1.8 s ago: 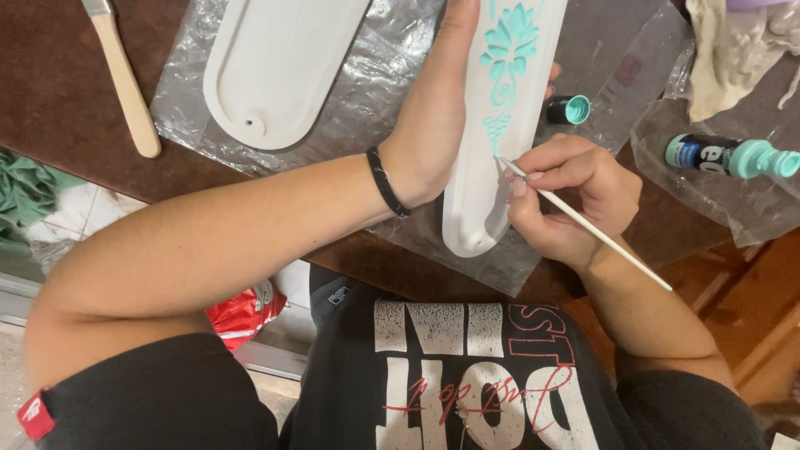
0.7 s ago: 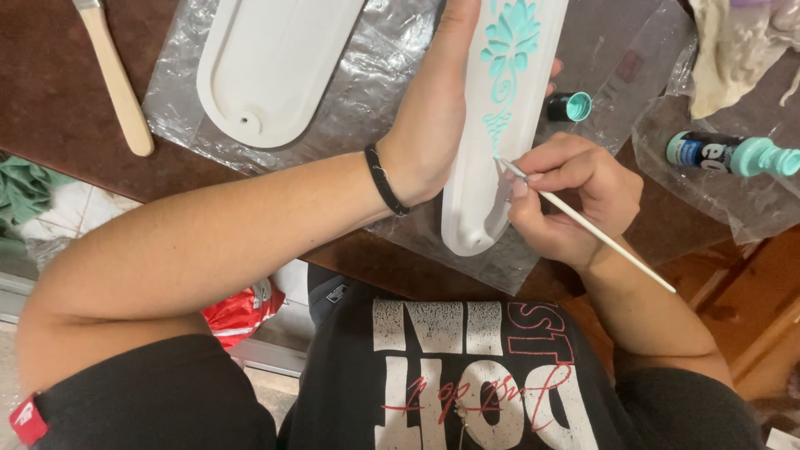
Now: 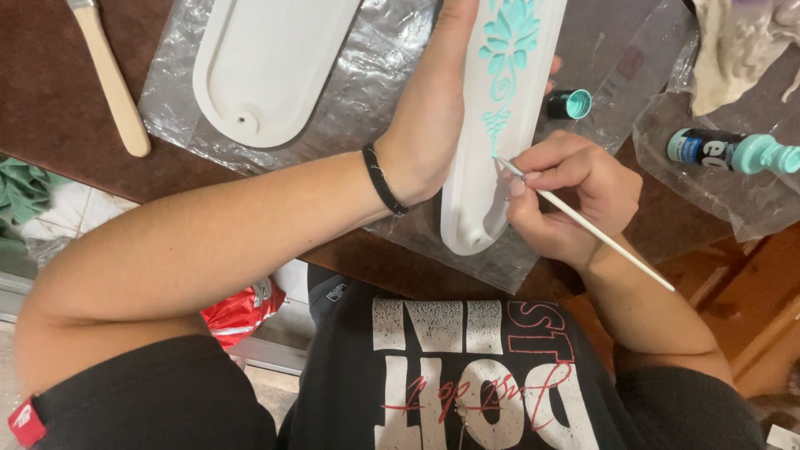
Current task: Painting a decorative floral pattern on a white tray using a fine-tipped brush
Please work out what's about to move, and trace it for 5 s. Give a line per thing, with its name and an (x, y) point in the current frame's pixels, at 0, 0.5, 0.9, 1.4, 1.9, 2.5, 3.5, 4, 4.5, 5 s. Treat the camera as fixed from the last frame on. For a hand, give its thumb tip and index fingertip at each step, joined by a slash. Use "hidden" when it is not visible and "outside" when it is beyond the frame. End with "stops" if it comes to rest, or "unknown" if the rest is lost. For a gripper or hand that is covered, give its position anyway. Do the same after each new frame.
thin white fine-tipped paintbrush: (584, 222) (584, 226) (585, 227) (586, 230) (586, 233) (594, 234) (602, 227) (606, 223) (734, 138) (699, 153)
left hand: outside/(548, 41) outside/(546, 43) outside/(547, 47) outside/(549, 45) outside/(547, 41) outside/(549, 44) outside/(554, 53) outside/(556, 50) outside/(560, 34) outside/(560, 28)
right hand: (512, 178)/(537, 186) (511, 182)/(534, 189) (510, 184)/(534, 191) (510, 185)/(534, 196) (510, 186)/(532, 198) (522, 193)/(544, 200) (506, 201)/(519, 207) (507, 200)/(522, 204) (663, 112)/(659, 106) (624, 117)/(621, 117)

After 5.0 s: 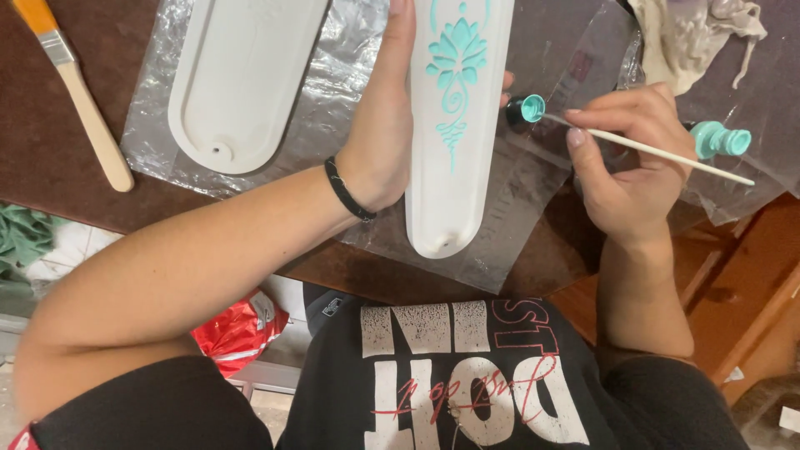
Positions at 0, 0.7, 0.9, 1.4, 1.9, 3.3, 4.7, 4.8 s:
white tray with turquoise lotus pattern: (455, 91) (455, 93) (455, 94) (453, 111) stops
thin white fine-tipped paintbrush: (648, 149) (692, 134) (687, 140) (557, 237) (532, 253) (535, 249) (541, 246) (542, 241)
left hand: (394, 0)/(500, 45) (396, 5)/(501, 46) (400, 6)/(503, 49) (437, 16)/(495, 86) (440, 29)/(480, 98) (443, 39)/(482, 101) (447, 41)/(500, 97) (448, 42)/(498, 98)
right hand: (575, 121)/(573, 120) (644, 123)/(637, 127) (644, 134)/(643, 138) (480, 222)/(483, 218) (465, 231)/(475, 233) (469, 218)/(475, 227) (475, 213)/(480, 223) (477, 214)/(480, 217)

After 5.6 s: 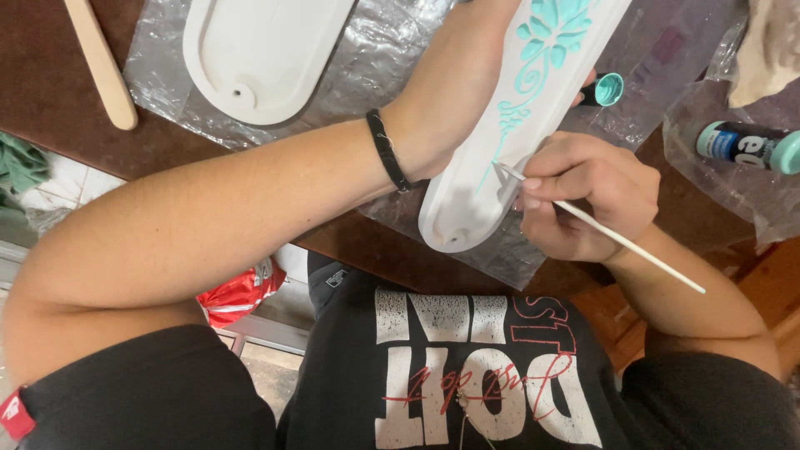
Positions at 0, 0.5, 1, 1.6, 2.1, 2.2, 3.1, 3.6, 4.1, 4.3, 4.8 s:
white tray with turquoise lotus pattern: (529, 75) (532, 75) (532, 76) (534, 77) (536, 77) (535, 77) (535, 76) (520, 64) (538, 11) (542, 1) (538, 0)
thin white fine-tipped paintbrush: (599, 226) (601, 222) (599, 220) (597, 232) (589, 244) (587, 247) (584, 254) (788, 153) (781, 98) (729, 83) (714, 86)
left hand: outside/(582, 58) outside/(585, 57) outside/(587, 53) outside/(591, 48) outside/(591, 46) outside/(593, 44) outside/(594, 37) outside/(584, 34) outside outside outside
right hand: (530, 192)/(535, 191) (539, 186)/(544, 186) (541, 181)/(547, 182) (527, 199)/(537, 194) (515, 206)/(522, 210) (512, 209)/(516, 214) (508, 215)/(516, 230) (770, 104)/outside (766, 86)/(755, 79) (711, 79)/(692, 70) (702, 76)/(682, 74)

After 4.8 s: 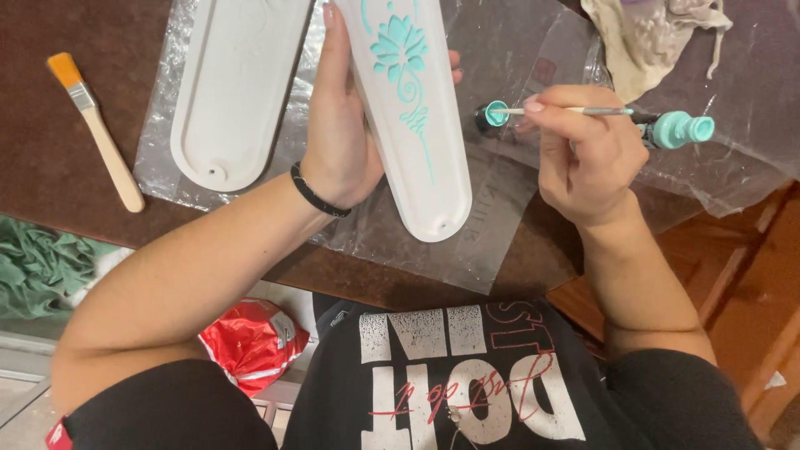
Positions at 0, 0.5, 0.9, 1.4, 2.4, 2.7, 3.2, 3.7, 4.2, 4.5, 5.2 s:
white tray with turquoise lotus pattern: (406, 80) (404, 103) (407, 109) (425, 107) (401, 112) (408, 107) (410, 109) (409, 111) (430, 106) (438, 104) (444, 103)
thin white fine-tipped paintbrush: (561, 111) (569, 232) (544, 216) (543, 219) (604, 147) (580, 134) (601, 153) (540, 227) (539, 227) (541, 227) (550, 227)
left hand: (327, 18)/(432, 17) (346, 40)/(429, 50) (348, 55)/(414, 64) (291, 74)/(341, 80) (356, 51)/(425, 61) (356, 46)/(429, 54) (363, 49)/(434, 61) (358, 58)/(423, 66) (300, 72)/(350, 76) (298, 116)/(340, 118) (313, 133)/(357, 137)
right hand: (553, 105)/(533, 108) (544, 217)/(547, 233) (520, 213)/(527, 225) (519, 218)/(526, 229) (599, 145)/(611, 153) (557, 130)/(554, 133) (573, 144)/(582, 157) (516, 223)/(525, 235) (514, 226)/(523, 237) (515, 226)/(525, 238) (524, 226)/(536, 239)

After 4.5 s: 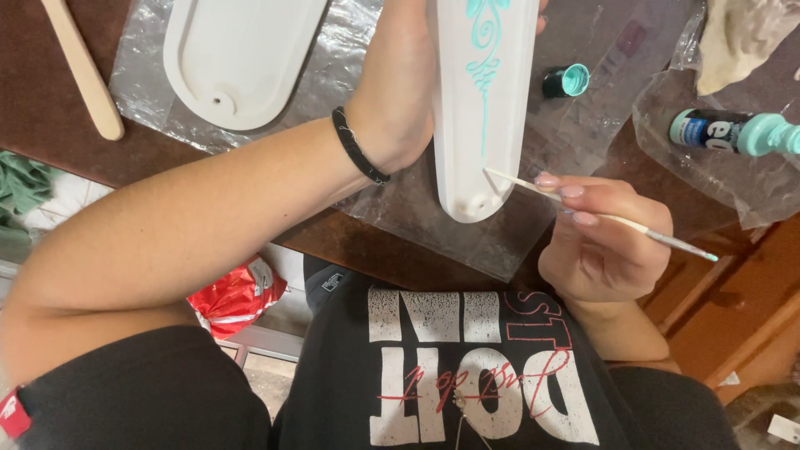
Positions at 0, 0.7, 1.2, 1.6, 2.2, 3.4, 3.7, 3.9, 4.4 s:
thin white fine-tipped paintbrush: (601, 214) (613, 215) (602, 219) (603, 218) (621, 217) (677, 249) (671, 248) (669, 240) (655, 228)
left hand: (316, 40)/(366, 52) (331, 66)/(381, 79) (332, 71)/(384, 83) (332, 74)/(385, 86) (332, 75)/(387, 87) (342, 70)/(399, 86) (343, 68)/(402, 84) (346, 66)/(405, 82) outside/(544, 7)
right hand: (571, 209)/(579, 224) (582, 210)/(591, 226) (571, 211)/(578, 228) (570, 210)/(579, 228) (589, 208)/(601, 227) (657, 244)/(687, 267) (655, 239)/(676, 265) (642, 234)/(666, 255) (624, 221)/(652, 242)

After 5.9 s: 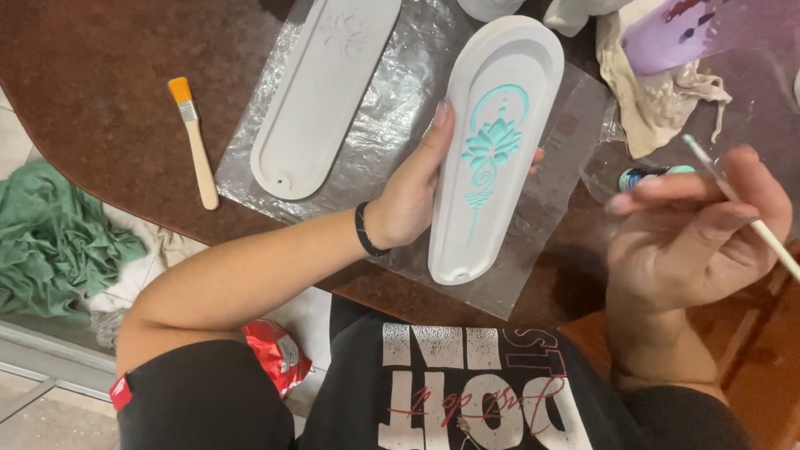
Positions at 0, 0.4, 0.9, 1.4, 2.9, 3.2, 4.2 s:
thin white fine-tipped paintbrush: (748, 215) (624, 189) (592, 190) (587, 192) (581, 198) (599, 204) (597, 202)
right hand: (733, 218)/(735, 168) (569, 162)/(560, 148) (541, 160)/(529, 152) (540, 161)/(526, 154) (535, 169)/(524, 157) (545, 172)/(534, 160) (544, 167)/(530, 160)

